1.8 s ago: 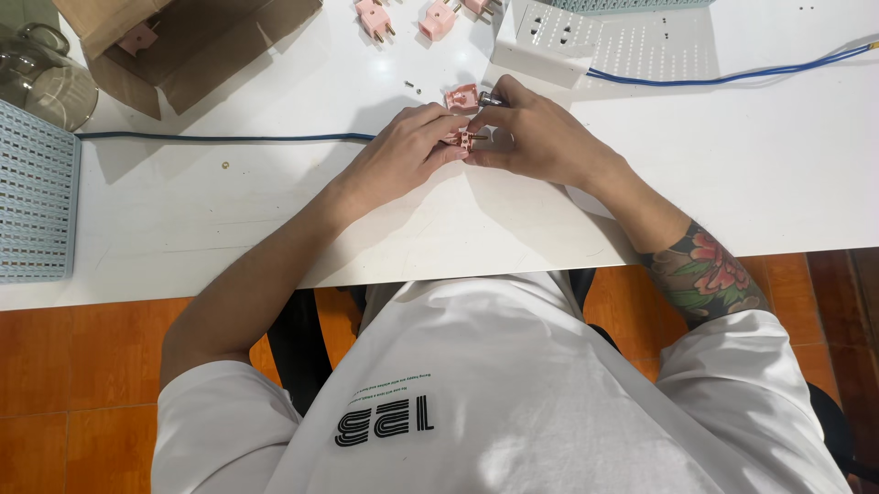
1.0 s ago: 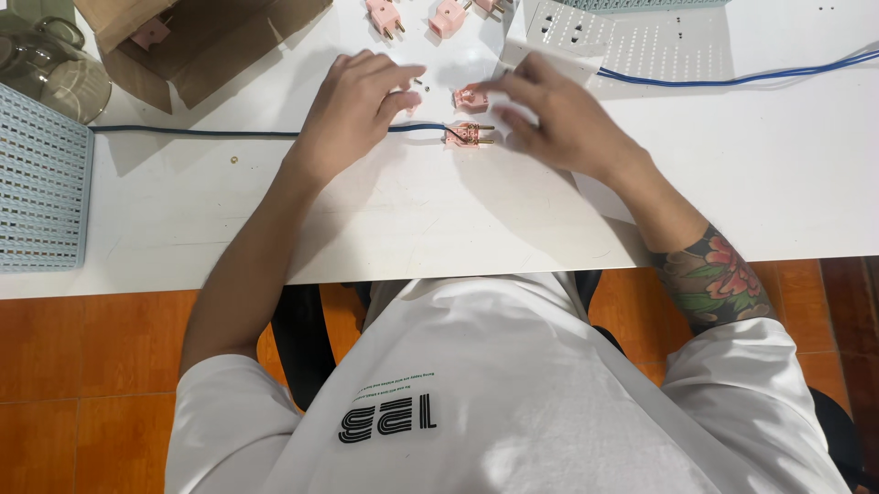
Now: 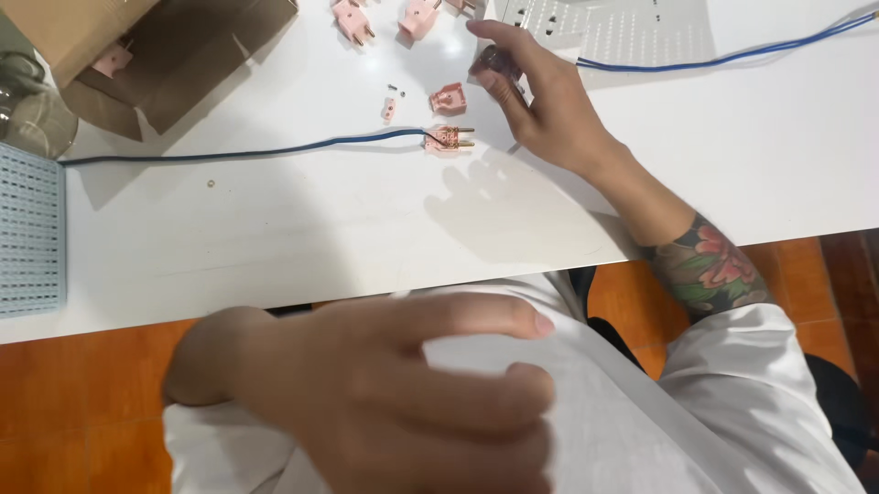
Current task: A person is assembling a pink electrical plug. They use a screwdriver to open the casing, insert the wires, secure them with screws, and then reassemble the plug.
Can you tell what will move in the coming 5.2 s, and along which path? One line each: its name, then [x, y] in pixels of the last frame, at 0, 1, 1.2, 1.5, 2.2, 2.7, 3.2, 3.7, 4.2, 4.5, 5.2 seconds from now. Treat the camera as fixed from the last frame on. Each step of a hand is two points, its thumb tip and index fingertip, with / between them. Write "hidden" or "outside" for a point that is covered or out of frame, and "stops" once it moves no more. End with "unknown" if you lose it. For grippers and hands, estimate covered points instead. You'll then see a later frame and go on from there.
clear-handled screwdriver: [505, 71] [490, 70] [501, 60] [500, 64] [469, 78] [460, 82] [459, 79] [461, 77] [462, 82] [460, 82] [435, 128]
left hand: [411, 381]/[416, 380] [563, 320]/[551, 321] [459, 176]/[444, 179] [427, 113]/[433, 95] [451, 145]/[446, 122] stops
right hand: [483, 73]/[476, 33] [480, 77]/[476, 21] [490, 55]/[485, 34] [504, 50]/[492, 20] [463, 77]/[477, 48] [459, 74]/[454, 41] [461, 71]/[446, 26] [452, 88]/[442, 47] [456, 72]/[449, 41] [464, 67]/[446, 31] [467, 83]/[455, 97]

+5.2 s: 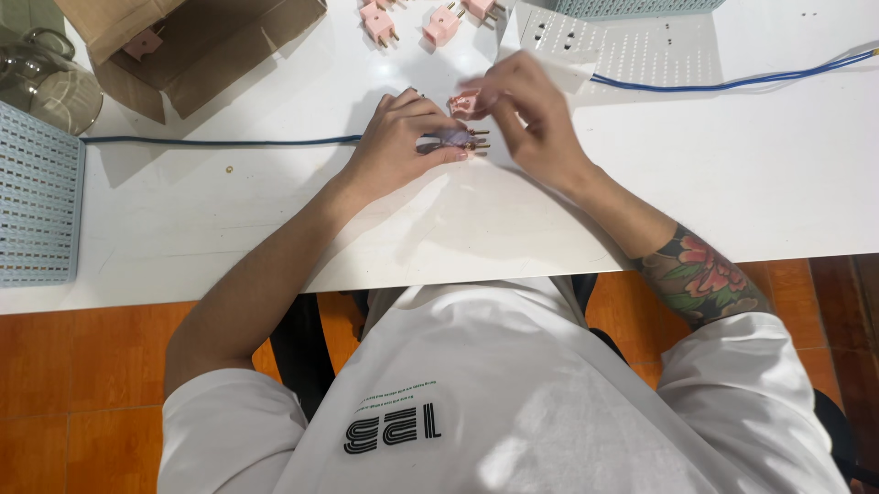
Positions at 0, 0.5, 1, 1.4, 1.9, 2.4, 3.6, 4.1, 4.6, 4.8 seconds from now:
clear-handled screwdriver: [455, 137] [432, 217] [495, 101] [494, 100] [492, 104] [485, 104] [484, 108] stops
right hand: [488, 97]/[476, 109] [446, 205]/[436, 204] [483, 119]/[487, 73] [483, 118]/[493, 74] [481, 120]/[492, 52] [487, 97]/[471, 74] [493, 100]/[468, 70] [484, 111]/[469, 83] [478, 111]/[469, 93] [476, 113]/[470, 89]

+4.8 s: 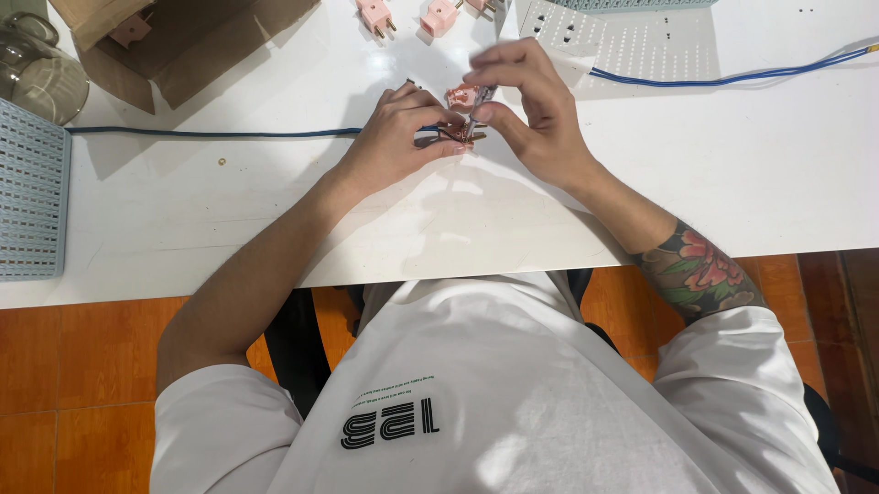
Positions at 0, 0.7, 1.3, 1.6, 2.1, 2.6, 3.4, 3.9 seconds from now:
clear-handled screwdriver: [481, 104] [484, 101] [492, 98] [502, 82] [491, 86] [497, 76] [493, 86] [490, 81]
left hand: [464, 151]/[464, 127] [465, 151]/[462, 129] [465, 151]/[463, 126] [464, 152]/[457, 112] [442, 120]/[453, 112] [441, 118]/[455, 111] stops
right hand: [477, 105]/[470, 81] [497, 96]/[489, 58] [514, 72]/[492, 65] [475, 139]/[476, 125] [463, 142]/[466, 123] [470, 122]/[468, 107] [464, 139]/[464, 119] [463, 125]/[469, 115]

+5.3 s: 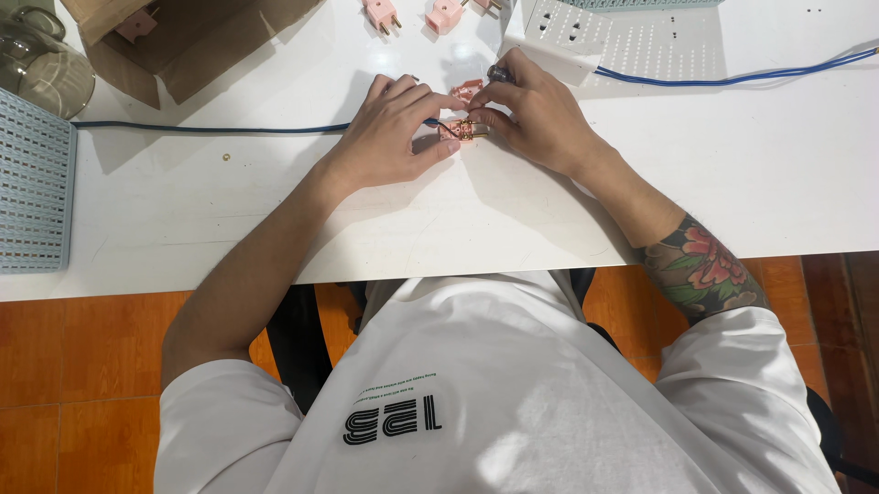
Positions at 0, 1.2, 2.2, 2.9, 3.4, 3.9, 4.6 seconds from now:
clear-handled screwdriver: [499, 75] [484, 80] [493, 73] [498, 82] [499, 80] [498, 83] [519, 59]
dark blue cable: [264, 130] [264, 130] [264, 130] [264, 130] [260, 130] [259, 130] [252, 113]
left hand: [457, 144]/[461, 110] [459, 142]/[448, 122] [460, 145]/[449, 113] [453, 144]/[450, 112] [447, 128]/[448, 110] [430, 115]/[443, 107] [379, 72]/[399, 80]
right hand: [473, 115]/[474, 104] [457, 118]/[458, 106] [455, 127]/[463, 101] [463, 137]/[468, 121] [464, 144]/[465, 103] [464, 137]/[463, 109] [486, 100]/[479, 82]

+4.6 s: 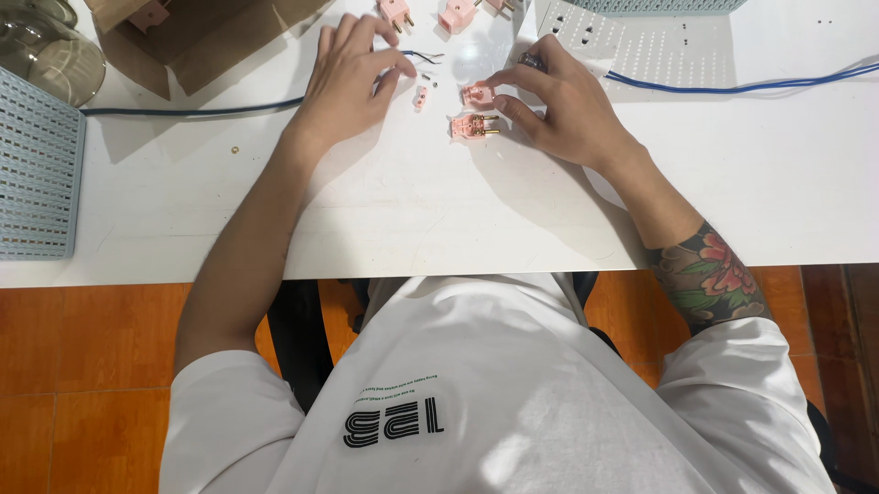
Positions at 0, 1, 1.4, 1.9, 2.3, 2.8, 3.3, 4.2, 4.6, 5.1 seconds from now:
clear-handled screwdriver: [532, 62] [535, 63] [513, 80] [509, 81] [504, 84] [504, 86] [498, 87] stops
left hand: [391, 70]/[410, 79] [482, 136]/[479, 116] [484, 137]/[476, 118] [481, 138]/[472, 120] [482, 137]/[468, 122] [482, 138]/[471, 120] stops
right hand: [497, 102]/[491, 83] [531, 60]/[537, 25] [513, 76]/[515, 40] [504, 78]/[510, 44] [491, 84]/[511, 54] [500, 81]/[512, 55] [493, 86]/[499, 57] [510, 74]/[494, 47] [484, 84]/[491, 55] [497, 74]/[493, 50]

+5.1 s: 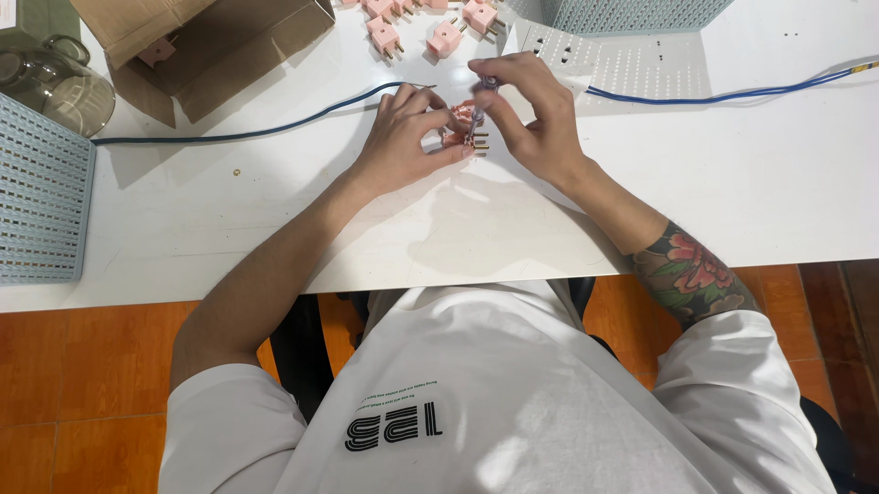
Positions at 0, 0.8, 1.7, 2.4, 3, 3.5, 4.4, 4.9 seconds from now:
clear-handled screwdriver: [481, 107] [532, 59] [513, 79] [508, 71] [497, 92] [494, 96] stops
pink plug cover: [463, 114] [463, 114] [468, 111] [463, 101] [459, 135] [459, 139] [458, 139] [467, 137]
left hand: [472, 152]/[465, 134] [468, 150]/[467, 132] [435, 108]/[454, 104] [448, 99]/[449, 106] [434, 156]/[434, 117] [400, 95]/[400, 91] [467, 117]/[459, 120] [461, 132]/[455, 135]
right hand: [479, 92]/[475, 70] [540, 65]/[516, 59] [493, 121]/[477, 102] [466, 118]/[473, 78] [466, 153]/[465, 125] stops

